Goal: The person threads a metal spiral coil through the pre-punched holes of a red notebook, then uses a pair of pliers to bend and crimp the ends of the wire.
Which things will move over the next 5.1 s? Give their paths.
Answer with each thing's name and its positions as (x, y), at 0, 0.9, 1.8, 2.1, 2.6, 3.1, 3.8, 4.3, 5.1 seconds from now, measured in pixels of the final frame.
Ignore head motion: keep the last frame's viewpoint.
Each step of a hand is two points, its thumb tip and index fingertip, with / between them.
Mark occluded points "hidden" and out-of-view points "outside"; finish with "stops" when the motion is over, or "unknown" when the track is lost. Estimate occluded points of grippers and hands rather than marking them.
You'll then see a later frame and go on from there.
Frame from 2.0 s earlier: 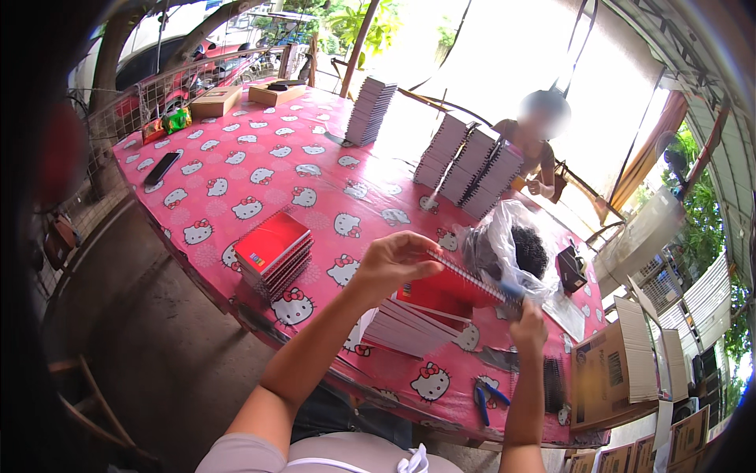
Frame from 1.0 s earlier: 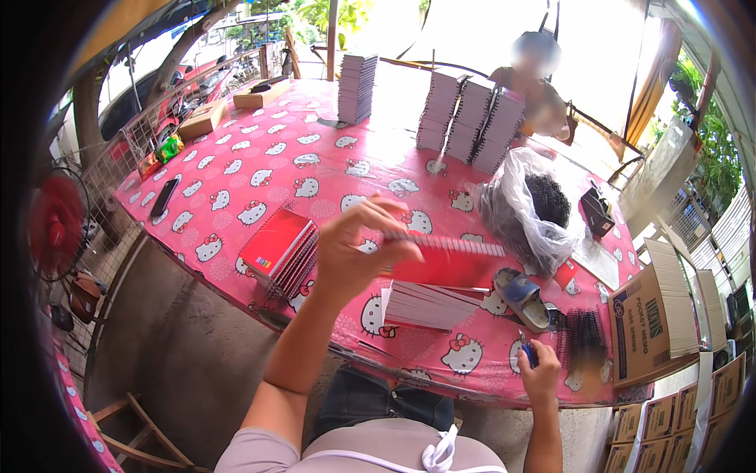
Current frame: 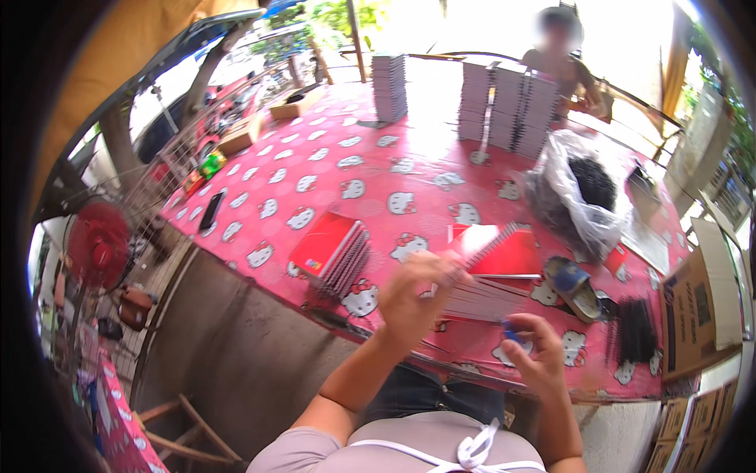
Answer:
red notebook: (475, 252) (326, 242) stops
red notebook: (506, 254) (506, 254) (533, 255) (530, 254) (529, 258) (519, 260) (520, 262) (521, 256) (499, 255)
blue-handled pliers: (513, 335) (533, 348) stops
blue slide sandal: (573, 287) (573, 287) (573, 287) (573, 287) (573, 287) (573, 287) (573, 287) (583, 241) (562, 197)
black spiral coil: hidden hidden (613, 334) (572, 231) (580, 249) (564, 243) (548, 244) (576, 254) (520, 228)
left hand: (444, 274)/(436, 272) (432, 202)/(431, 182) (516, 231)/(517, 219) (527, 238)/(514, 221) (527, 238)/(516, 224) (521, 241)/(517, 226) (516, 241)/(515, 229) (525, 246)/(521, 220) (484, 226)/(480, 198)
right hand: (507, 341)/(511, 326) (609, 317)/(617, 314) (532, 302)/(551, 239) (584, 258)/(585, 236) (572, 249)/(570, 242) (551, 239)/(558, 234) (567, 224)/(567, 230) (583, 269)/(593, 250) (562, 220)/(555, 187)

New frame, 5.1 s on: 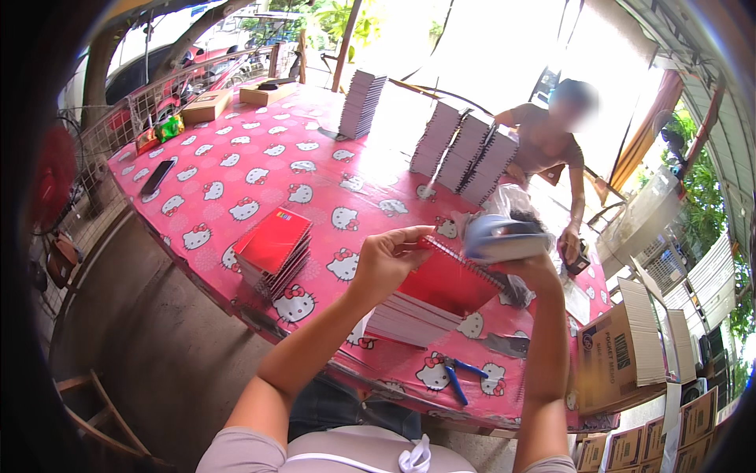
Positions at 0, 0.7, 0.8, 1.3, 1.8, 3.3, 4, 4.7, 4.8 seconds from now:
red notebook: (446, 280) (424, 284) (427, 285) (433, 287) (331, 214) (270, 236) stops
red notebook: hidden hidden (420, 265) (420, 265) (420, 265) (420, 265) (457, 279) (469, 294) (469, 294)
blue-handled pliers: (457, 374) (457, 374) (453, 370) (455, 351) (461, 373) hidden (458, 377) stops
blue slide sandal: (506, 240) (495, 320) stops
black spiral coil: (463, 260) (451, 295) (455, 293) (453, 299) hidden hidden hidden hidden hidden
black spiral coil: hidden hidden hidden hidden hidden hidden (549, 341) (506, 289) (503, 289)
left hand: (430, 253)/(431, 227) (436, 325)/(449, 314) (430, 332)/(446, 320) (439, 327)/(436, 317) (289, 216)/(278, 227) (259, 196)/(267, 188) (453, 268)/(450, 256) (472, 282)/(462, 272) (471, 282)/(461, 272)
right hand: (500, 260)/(499, 231) (460, 368)/(482, 345) (448, 376)/(466, 355) (445, 363)/(464, 338) (455, 372)/(464, 356) (433, 317)/(449, 302) (533, 345)/(540, 342) (494, 289)/(492, 272) (492, 290)/(488, 274)

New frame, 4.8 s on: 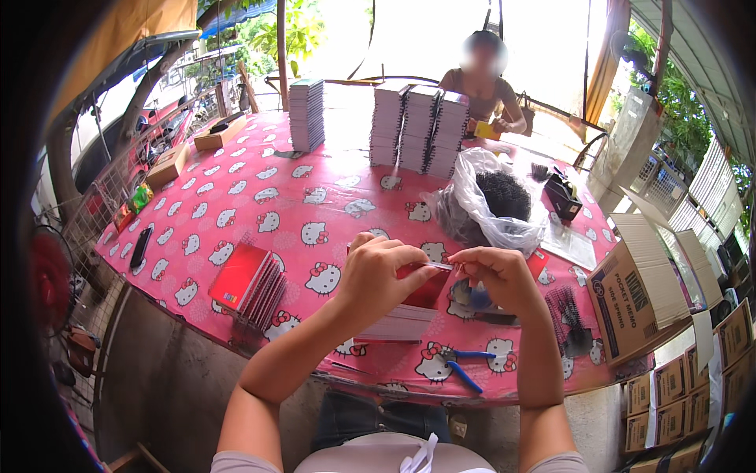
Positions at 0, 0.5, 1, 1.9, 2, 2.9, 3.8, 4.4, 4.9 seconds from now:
red notebook: (419, 287) (419, 285) (415, 289) (418, 284) (414, 281) (414, 277) (380, 278) (391, 285) (203, 248)
blue-handled pliers: (461, 364) (461, 364) (461, 364) (461, 364) (461, 364) (461, 364) (461, 364) (424, 359) (455, 363)
blue slide sandal: (478, 297) (478, 297) (478, 297) (489, 291) (488, 281) (485, 224) (478, 310) stops
black spiral coil: (475, 267) (459, 264) (468, 268) (496, 292) (494, 292) (428, 250) (408, 282) (415, 290) (206, 234)
left hand: (433, 270)/(421, 262) (431, 269)/(427, 255) (438, 275)/(433, 261) (435, 278)/(426, 258) (432, 278)/(421, 255) (404, 248)/(398, 224) (412, 308)/(408, 302) (407, 320)/(402, 315) (162, 212)/(153, 204)
right hand: (463, 272)/(454, 256) (451, 266)/(456, 250) (451, 270)/(462, 260) (499, 313)/(509, 294) (494, 308)/(505, 287) (483, 242)/(474, 216) (464, 367)/(479, 343) (439, 352)/(415, 351) (480, 351)/(494, 335)

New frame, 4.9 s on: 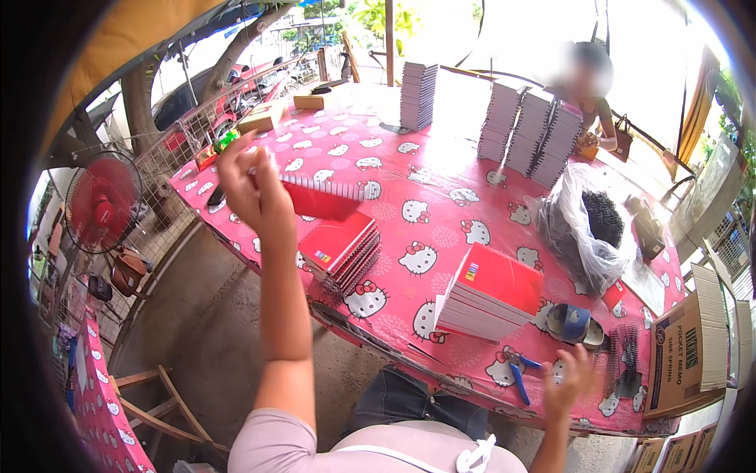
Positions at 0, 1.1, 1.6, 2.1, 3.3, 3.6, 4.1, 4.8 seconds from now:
red notebook: (317, 199) (337, 240) stops
red notebook: (501, 279) (511, 274) (520, 291) (517, 288) (533, 292) (536, 289) (522, 275) (522, 280)
blue slide sandal: (574, 325) (574, 325) (574, 325) (574, 325) (575, 319) (615, 266) (558, 236) (582, 334)
black spiral coil: hidden (616, 327) (577, 289) (569, 294) (577, 300) (583, 297) (534, 256) (540, 262)
left hand: (274, 152)/(265, 141) (532, 268)/(537, 250) (542, 281)/(540, 277) (529, 289)/(534, 271) (537, 282)/(536, 263) (536, 279)/(534, 252) (505, 249)/(505, 228) (509, 247)/(507, 239)
right hand: (546, 366)/(562, 354) (602, 325)/(608, 313) (565, 288)/(570, 272) (561, 287)/(566, 277) (575, 343)/(591, 321) (601, 270)/(598, 252) (577, 258)/(576, 220) (572, 356)/(594, 338)

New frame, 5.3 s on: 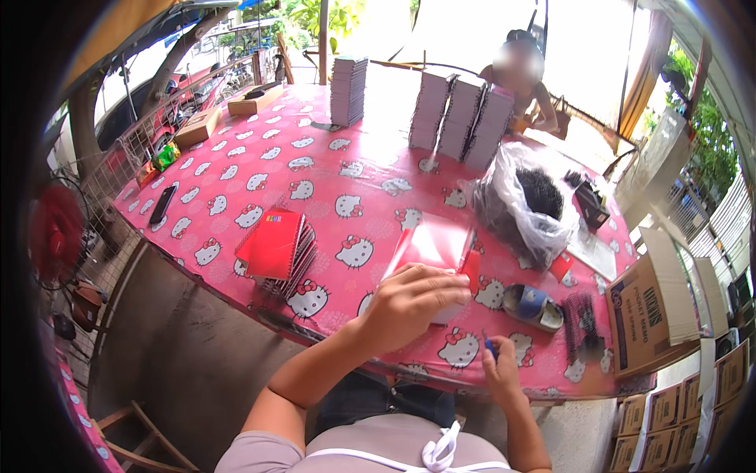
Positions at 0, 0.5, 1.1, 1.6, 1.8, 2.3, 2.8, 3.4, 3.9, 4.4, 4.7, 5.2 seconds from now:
red notebook: (435, 252) (433, 265) (418, 263) (270, 238) (270, 238) (270, 237) (263, 239) (275, 237) (264, 239) (269, 235) stops
blue-handled pliers: (490, 348) (464, 329) (451, 333) (502, 353) stops
black spiral coil: (467, 251) (452, 273) (422, 259) hidden hidden hidden hidden hidden hidden hidden hidden hidden
left hand: (450, 294)/(455, 275) (438, 300)/(433, 287) (394, 275)/(380, 276) (235, 241)/(236, 245) (236, 238)/(246, 235) (225, 236)/(248, 237) (222, 246)/(240, 239) (229, 221)/(268, 226) (233, 216)/(275, 227) (220, 216)/(249, 221) (195, 216)/(208, 192) (441, 249)/(452, 237)
right hand: (479, 355)/(489, 340) (456, 344)/(471, 317) (456, 341)/(455, 327) (358, 343)/(361, 312) (277, 266)/(289, 230) (307, 203)/(308, 211) (300, 208)/(304, 214) (292, 243)/(321, 225) (300, 246)/(324, 237) (272, 289)/(292, 241) (464, 258)/(477, 237) (463, 273)/(476, 259)

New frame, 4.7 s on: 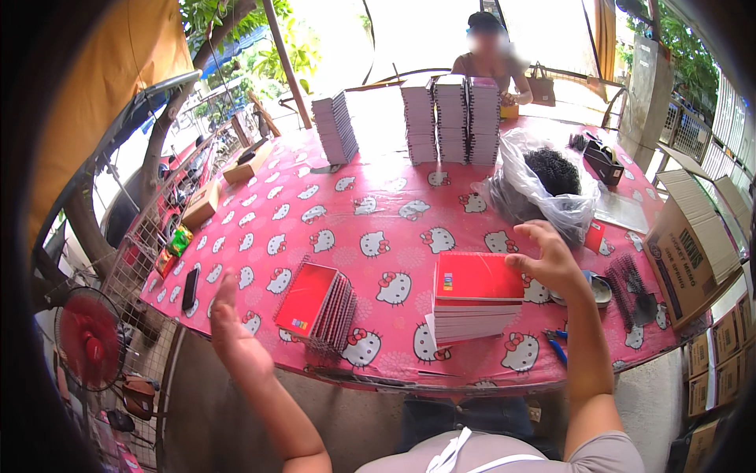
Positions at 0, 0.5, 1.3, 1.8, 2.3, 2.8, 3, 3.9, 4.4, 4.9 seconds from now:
red notebook: (478, 277) (486, 282) (471, 280) (481, 286) (486, 281) (484, 284) (482, 284) (487, 281) stops
blue slide sandal: (594, 291) (594, 291) (594, 291) (594, 291) (594, 291) (594, 291) (594, 291) (574, 288) (536, 220) (515, 218)
black spiral coil: hidden hidden (619, 274) (563, 263) (541, 257) (526, 258) (525, 260) (557, 265) (554, 266) (515, 254)
left hand: (225, 307)/(230, 279) (476, 269)/(483, 254) (465, 257)/(463, 250) (490, 268)/(481, 259) (493, 264)/(485, 251) (491, 266)/(485, 253) (492, 267)/(486, 257) (496, 270)/(486, 250) (498, 272)/(486, 239) (479, 266)/(469, 238)
right hand: (500, 267)/(507, 241) (504, 284)/(512, 266) (614, 279)/(616, 280) (552, 272)/(546, 253) (519, 263)/(512, 248) (510, 259)/(514, 251) (508, 260)/(511, 253) (581, 313)/(590, 282) (547, 224)/(547, 210) (536, 234)/(528, 209)

